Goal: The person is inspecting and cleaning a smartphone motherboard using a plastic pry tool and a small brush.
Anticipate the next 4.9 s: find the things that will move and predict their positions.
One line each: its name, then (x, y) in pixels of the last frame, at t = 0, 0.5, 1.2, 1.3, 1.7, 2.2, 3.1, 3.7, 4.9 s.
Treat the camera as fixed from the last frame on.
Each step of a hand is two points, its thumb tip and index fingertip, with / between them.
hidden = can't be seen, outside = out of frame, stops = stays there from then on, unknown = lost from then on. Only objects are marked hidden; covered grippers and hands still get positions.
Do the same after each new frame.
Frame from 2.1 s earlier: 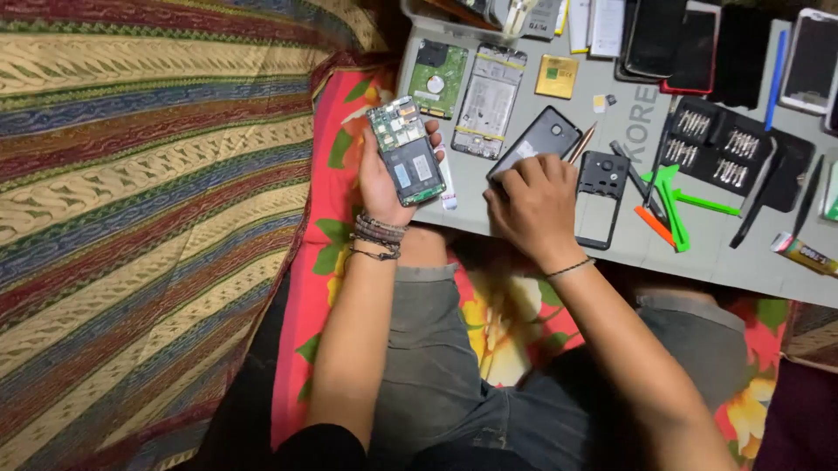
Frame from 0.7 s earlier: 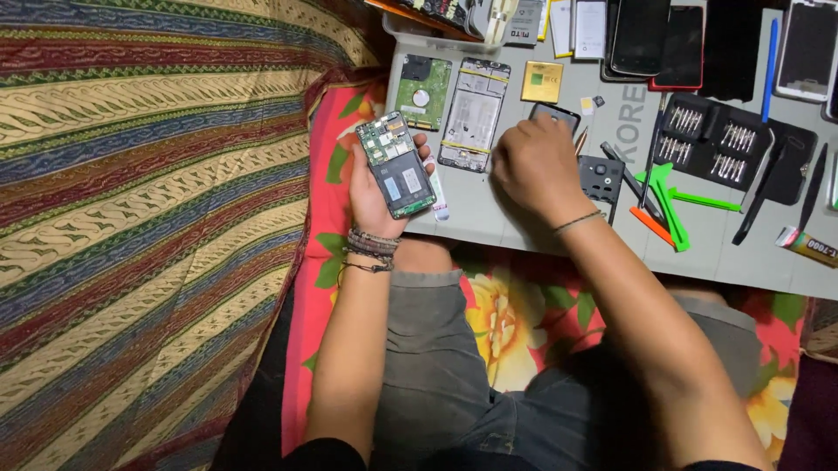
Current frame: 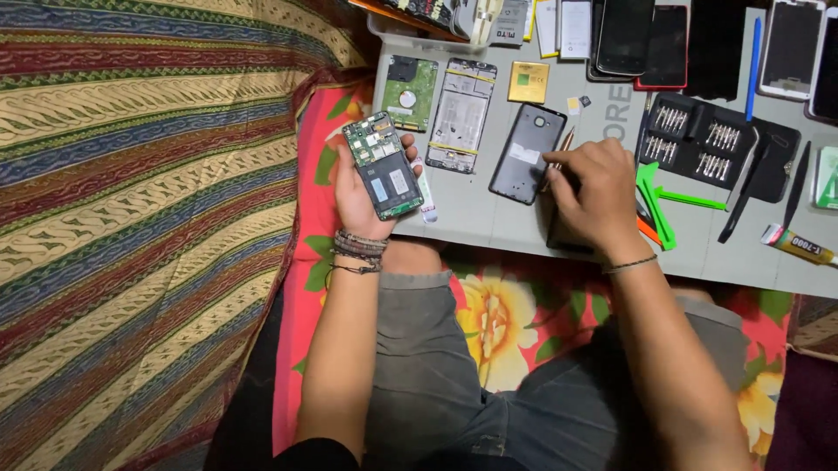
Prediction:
black phone back cover with white sticker: (528, 154) (528, 154) (528, 154) (528, 154) (528, 154) (528, 154) (569, 124) (514, 149) (514, 149)
green wide-blade plastic pry tool: (653, 200) (653, 200) (653, 200) (653, 200) (653, 200) (653, 200) (653, 200) (653, 200) (686, 195)
right hand: (552, 172)/(545, 158) (472, 182)/(473, 180) (526, 170)/(529, 168) (536, 171)/(537, 160) (537, 205)/(542, 192) (529, 192)/(535, 195) (576, 170)/(582, 178) (528, 190)/(528, 198) (655, 218)/(663, 203)

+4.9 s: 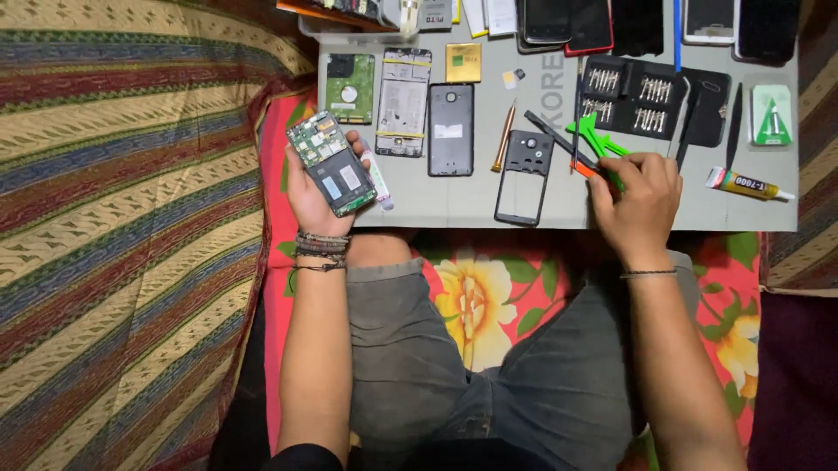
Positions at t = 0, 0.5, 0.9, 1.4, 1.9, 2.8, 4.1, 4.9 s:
opened smartphone with exposed motherboard: (331, 164) (326, 165) (326, 168) (362, 183) (475, 230) (505, 245) (520, 221) (512, 215)
green wide-blade plastic pry tool: (600, 148) (604, 142) (624, 169) (543, 241) (571, 272) (597, 266) (641, 269) (623, 279)
left hand: (288, 146)/(325, 117) (285, 150)/(324, 125) (280, 152)/(320, 124) (318, 162)/(368, 141) (460, 234)/(473, 215) (509, 255)/(505, 226) (522, 257)/(513, 303) (530, 267)/(509, 302)
right hand: (598, 178)/(603, 162) (621, 181)/(624, 168) (618, 190)/(634, 171) (541, 219)/(539, 220) (515, 251)/(512, 259) (545, 261)/(543, 284) (573, 259)/(542, 262) (551, 280)/(547, 288)

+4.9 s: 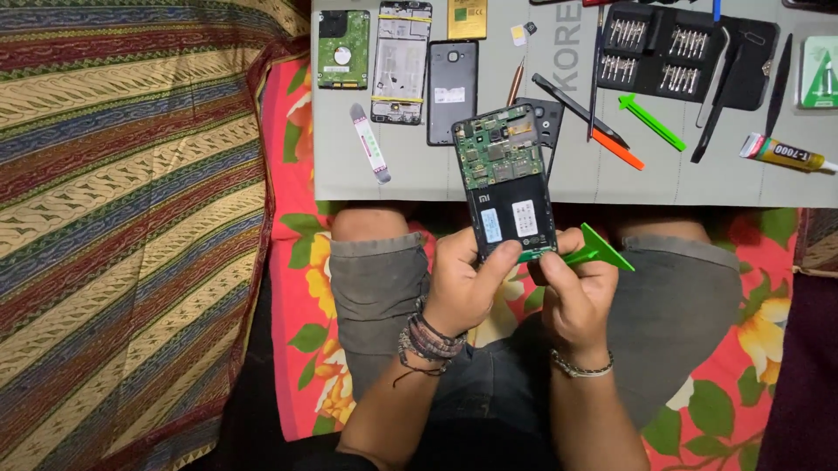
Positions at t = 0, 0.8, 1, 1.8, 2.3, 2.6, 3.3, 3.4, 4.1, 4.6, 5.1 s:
opened smartphone with exposed motherboard: (505, 184) (505, 183) (504, 182) (504, 189) (444, 234) (455, 244) (495, 236) (501, 235) (552, 228) (603, 250) (775, 295)
green wide-blade plastic pry tool: (588, 251) (587, 247) (589, 252) (579, 277) (499, 325) (553, 330) (537, 272) (544, 272) (618, 297) (678, 317) outside
left hand: (519, 240)/(496, 278) (516, 237)/(506, 273) (519, 239)/(506, 274) (504, 249)/(509, 232) (446, 239)/(444, 168) (448, 250)/(479, 177) (491, 239)/(526, 202) (497, 239)/(533, 197) (579, 249)/(541, 183) (609, 273)/(593, 205) (817, 324)/(797, 282)
right hand: (546, 255)/(543, 264) (553, 265)/(541, 259) (543, 259)/(540, 263) (524, 263)/(525, 268) (464, 303)/(482, 283) (503, 289)/(506, 280) (515, 229)/(512, 197) (518, 231)/(518, 199) (577, 253)/(591, 222) (633, 273)/(625, 266) (806, 322)/(793, 318)

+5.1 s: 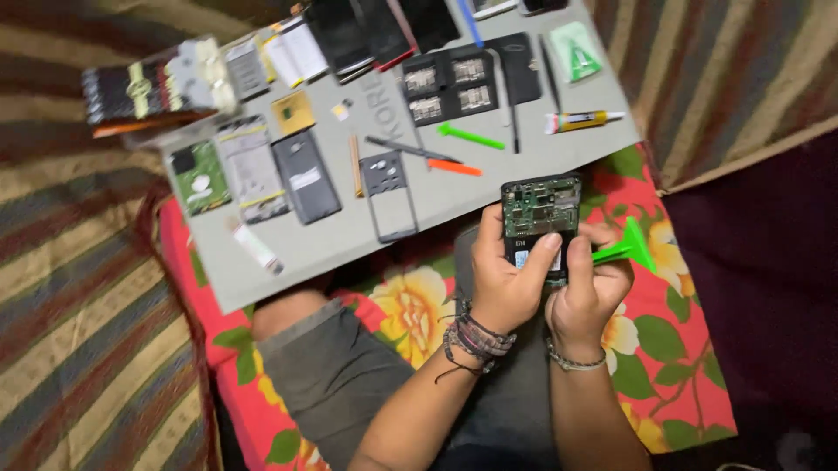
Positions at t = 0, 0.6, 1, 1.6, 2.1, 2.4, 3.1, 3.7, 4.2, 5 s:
opened smartphone with exposed motherboard: (541, 228) (716, 214) (734, 189) (792, 216) (672, 253) (618, 263) (592, 260) (552, 244) (482, 222) (394, 237)
green wide-blade plastic pry tool: (622, 250) (761, 265) (767, 241) (804, 257) (715, 327) (680, 327) (631, 302) (577, 281) (535, 283) (435, 279)
left hand: (559, 236)/(537, 213) (725, 213)/(728, 195) (750, 213)/(743, 200) (793, 239)/(781, 246) (678, 219)/(718, 188) (605, 214)/(653, 184) (554, 201)/(632, 185) (501, 207)/(561, 166) (416, 199)/(468, 143) (326, 229)/(362, 175)
right hand: (576, 235)/(573, 236) (721, 246)/(701, 254) (736, 223)/(747, 217) (764, 244)/(754, 241) (664, 287)/(655, 285) (653, 310)/(623, 284) (631, 320)/(648, 306) (581, 303)/(587, 284) (549, 305)/(545, 285) (450, 292)/(435, 280)

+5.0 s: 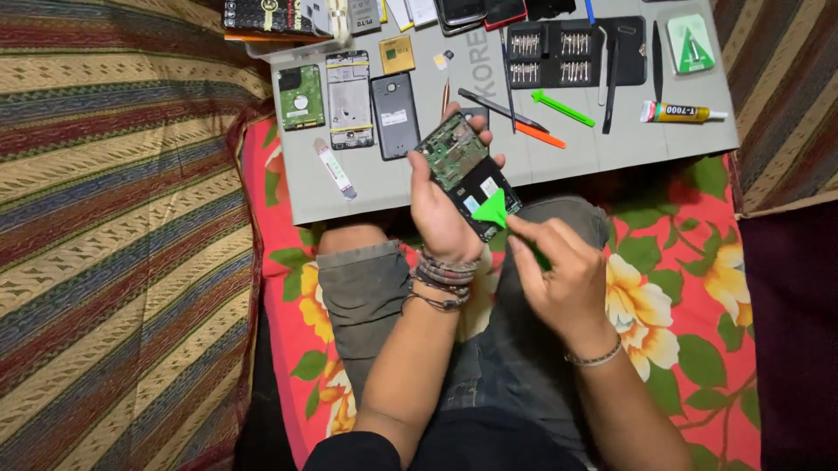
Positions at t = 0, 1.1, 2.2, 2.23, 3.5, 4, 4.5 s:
opened smartphone with exposed motherboard: (467, 175) (477, 178) (422, 190) (419, 191) (374, 193) (376, 172) (383, 175)
green wide-blade plastic pry tool: (503, 220) (491, 195) (458, 225) (453, 223) (459, 199) (396, 202) (394, 192)
left hand: (407, 149)/(452, 106) (421, 151)/(469, 112) (365, 167)/(396, 119) (366, 169)/(395, 121) (324, 165)/(353, 121) (334, 154)/(370, 112) (347, 166)/(373, 122)
right hand: (514, 236)/(503, 220) (504, 211)/(493, 194) (480, 255)/(468, 225) (474, 253)/(463, 223) (466, 231)/(479, 192) (420, 233)/(403, 203) (417, 242)/(401, 198)

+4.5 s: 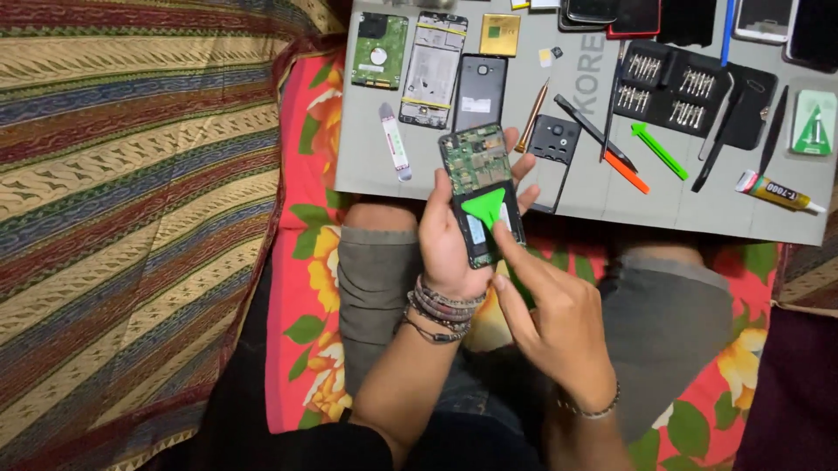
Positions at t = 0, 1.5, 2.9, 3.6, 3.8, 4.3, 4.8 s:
opened smartphone with exposed motherboard: (482, 194) (491, 203) (469, 202) (435, 190) (437, 195) (445, 199) (475, 213)
green wide-blade plastic pry tool: (492, 220) (506, 230) (497, 256) (475, 258) (471, 261) (472, 262) (488, 248)
left hand: (446, 172)/(490, 130) (455, 188)/(499, 143) (409, 183)/(478, 144) (376, 186)/(440, 134) (380, 189)/(444, 137) (390, 195)/(456, 144) (419, 202)/(497, 157)
right hand: (500, 281)/(500, 230) (513, 281)/(514, 224) (512, 299)/(501, 248) (496, 312)/(480, 265) (493, 317)/(477, 272) (497, 316)/(479, 271) (501, 304)/(488, 252)

